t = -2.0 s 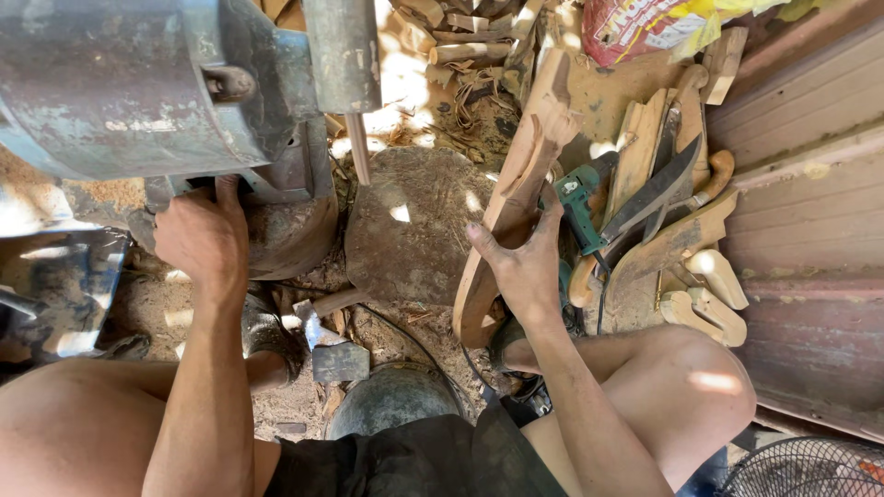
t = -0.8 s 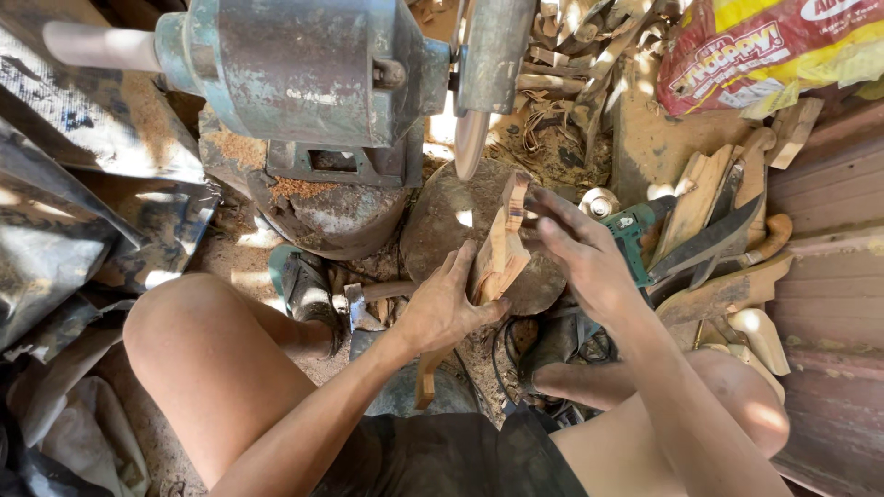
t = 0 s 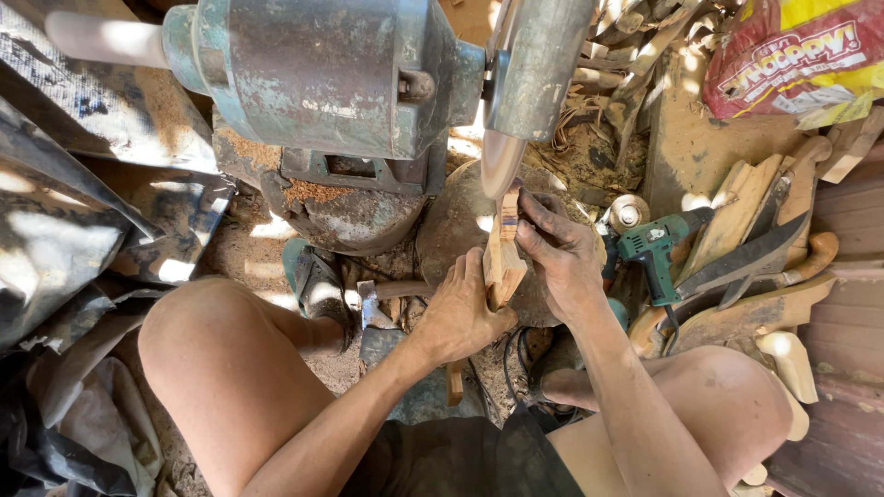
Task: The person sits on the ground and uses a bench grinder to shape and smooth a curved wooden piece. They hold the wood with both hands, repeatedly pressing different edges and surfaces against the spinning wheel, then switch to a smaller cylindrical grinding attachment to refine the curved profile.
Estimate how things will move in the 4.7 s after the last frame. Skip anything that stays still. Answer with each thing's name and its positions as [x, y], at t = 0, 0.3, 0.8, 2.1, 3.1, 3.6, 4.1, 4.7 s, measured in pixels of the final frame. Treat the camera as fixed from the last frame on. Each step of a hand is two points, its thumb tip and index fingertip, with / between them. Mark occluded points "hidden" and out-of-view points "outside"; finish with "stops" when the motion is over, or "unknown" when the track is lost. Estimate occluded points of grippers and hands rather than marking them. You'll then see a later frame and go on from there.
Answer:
curved wooden piece: [503, 268] [499, 267] [497, 256] [510, 265] [510, 264] [514, 266] [517, 259] [516, 245]
left hand: [509, 316]/[484, 255] [506, 316]/[481, 258] [506, 302]/[476, 243] [520, 309]/[492, 261] [522, 306]/[495, 258] [524, 312]/[498, 261] [530, 304]/[501, 255] [527, 289]/[492, 237]
right hand: [520, 229]/[515, 194] [518, 228]/[514, 194] [515, 210]/[513, 177] [524, 221]/[522, 191] [520, 218]/[521, 185] [524, 222]/[523, 196] [527, 213]/[527, 183] [527, 196]/[524, 165]

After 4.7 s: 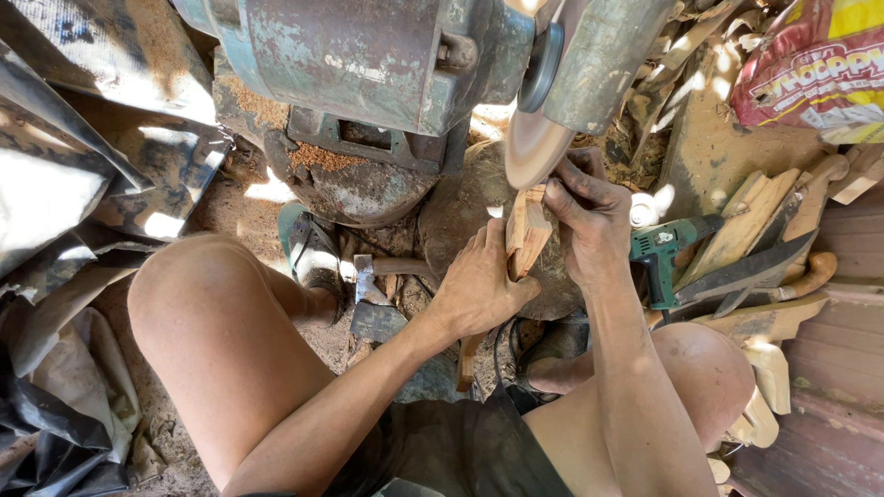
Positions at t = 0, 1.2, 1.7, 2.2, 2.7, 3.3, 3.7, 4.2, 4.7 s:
curved wooden piece: [526, 240] [538, 264] [517, 251] [519, 241] [516, 237] [513, 231] [507, 234] stops
left hand: [532, 287]/[500, 228] [531, 312]/[500, 243] [518, 297]/[488, 229] [519, 288]/[486, 219] [518, 283]/[485, 220] [516, 278]/[484, 214] [509, 281]/[484, 221] [505, 285]/[482, 228] [505, 289]/[486, 224]
right hand: [546, 191]/[546, 156] [574, 226]/[569, 190] [547, 206]/[541, 175] [540, 195]/[534, 167] [539, 190]/[533, 165] [539, 183]/[536, 154] [534, 185]/[533, 157] [530, 191]/[531, 159] [543, 197]/[546, 159]

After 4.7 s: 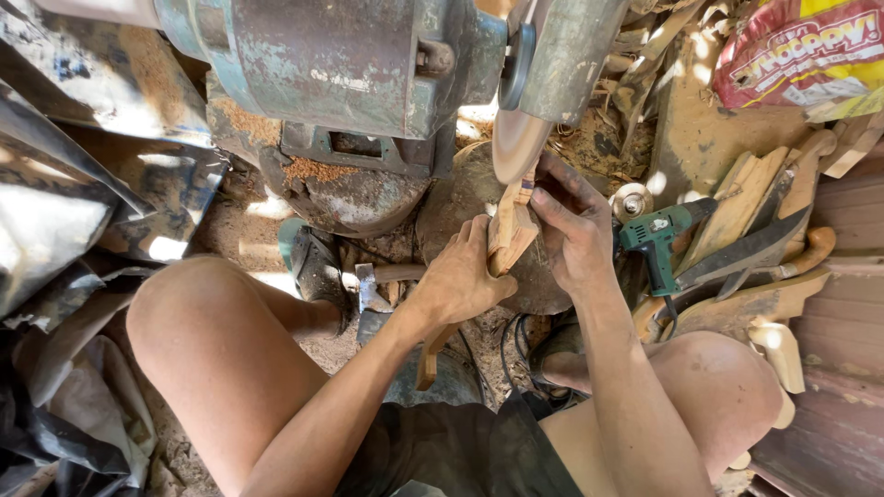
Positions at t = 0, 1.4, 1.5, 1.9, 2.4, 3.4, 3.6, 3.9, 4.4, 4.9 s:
curved wooden piece: [510, 239] [496, 240] [496, 240] [494, 242] [493, 248] [509, 231] [509, 227] [508, 226] [505, 229] [503, 231]
right hand: [539, 195]/[539, 158] [520, 196]/[522, 165] [520, 197]/[520, 166] [516, 201]/[518, 169] [515, 208]/[515, 175] [534, 185]/[532, 153] [534, 177]/[531, 148] [533, 177]/[530, 149] [527, 178]/[527, 153] [527, 182]/[526, 159]

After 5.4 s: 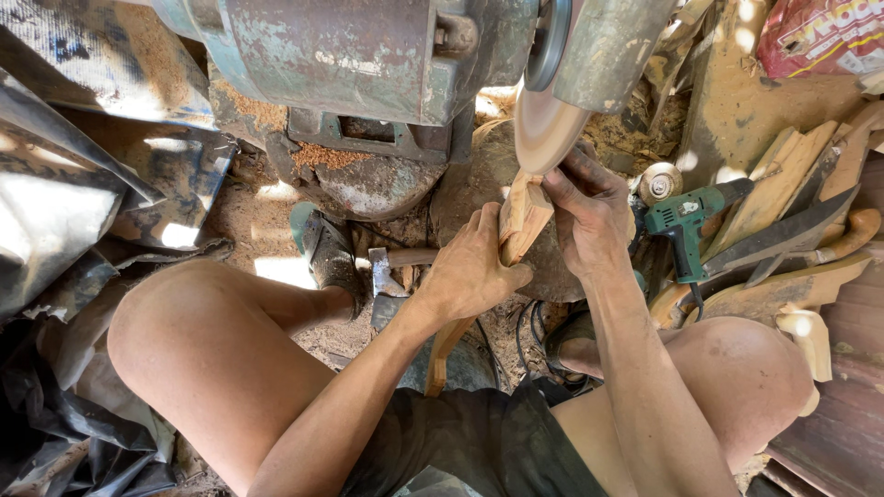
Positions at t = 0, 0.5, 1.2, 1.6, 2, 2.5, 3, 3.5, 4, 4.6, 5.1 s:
curved wooden piece: [522, 226] [518, 229] [513, 236] [511, 241] [509, 245] [512, 260] [519, 255] [531, 235] [526, 235] [521, 248] [521, 232]
left hand: [522, 275]/[495, 215] [517, 281]/[492, 221] [512, 284]/[488, 226] [508, 289]/[486, 234] [504, 294]/[483, 238] [510, 309]/[482, 247] [526, 301]/[500, 232] [541, 282]/[508, 223] [531, 281]/[504, 217] [521, 295]/[494, 229] [526, 280]/[498, 223]
right hand: [549, 177]/[548, 144] [546, 182]/[548, 151] [541, 191]/[539, 158] [537, 196]/[537, 164] [537, 200]/[535, 172] [544, 218]/[546, 182] [546, 207]/[550, 163] [560, 176]/[560, 134] [554, 177]/[557, 135] [553, 200]/[558, 153] [551, 178]/[557, 144]

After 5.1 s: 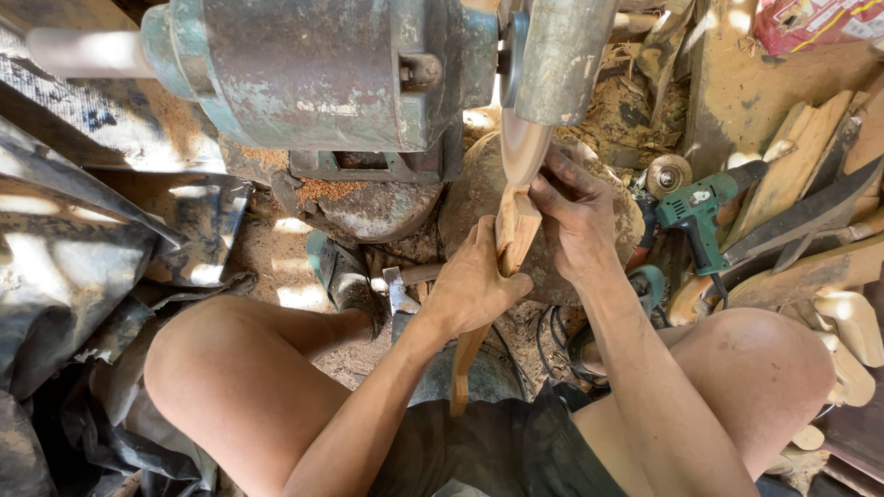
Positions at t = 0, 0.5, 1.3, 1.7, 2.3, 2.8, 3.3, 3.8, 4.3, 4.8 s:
curved wooden piece: [515, 237] [510, 248] [517, 264] [521, 242] [515, 251] [512, 261] [528, 267] [543, 231] [537, 223] [526, 213]
left hand: [524, 282]/[494, 231] [517, 291]/[489, 239] [522, 310]/[492, 253] [527, 288]/[495, 229] [519, 298]/[490, 241] [519, 311]/[488, 250] [525, 319]/[494, 255] [542, 282]/[516, 221] [556, 259]/[517, 209] [542, 241]/[515, 198]
right hand: [536, 184]/[539, 150] [530, 198]/[530, 165] [538, 217]/[543, 174] [543, 189]/[544, 151] [531, 199]/[530, 164] [529, 212]/[527, 180] [555, 222]/[555, 185] [584, 202]/[554, 168] [565, 197]/[551, 159] [551, 177]/[542, 135]

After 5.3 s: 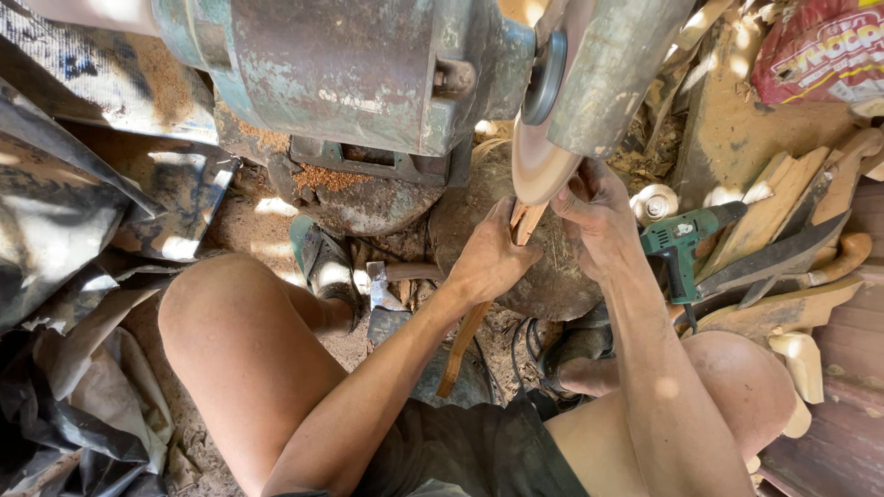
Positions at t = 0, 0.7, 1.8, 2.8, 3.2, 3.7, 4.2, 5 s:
curved wooden piece: [526, 225] [528, 227] [529, 227] [530, 230] [528, 226] [529, 227] [535, 241] [526, 239]
left hand: [539, 251]/[519, 200] [540, 258]/[522, 206] [541, 256]/[525, 197] [543, 264]/[524, 206] [544, 257]/[535, 218] [542, 257]/[523, 202] [536, 274]/[519, 218] [535, 266]/[517, 214]
right hand: [557, 195]/[559, 150] [557, 200]/[560, 151] [558, 196]/[560, 148] [553, 203]/[563, 151] [552, 191]/[563, 144] [558, 199]/[566, 144] [568, 238]/[564, 170] [551, 224]/[546, 167]

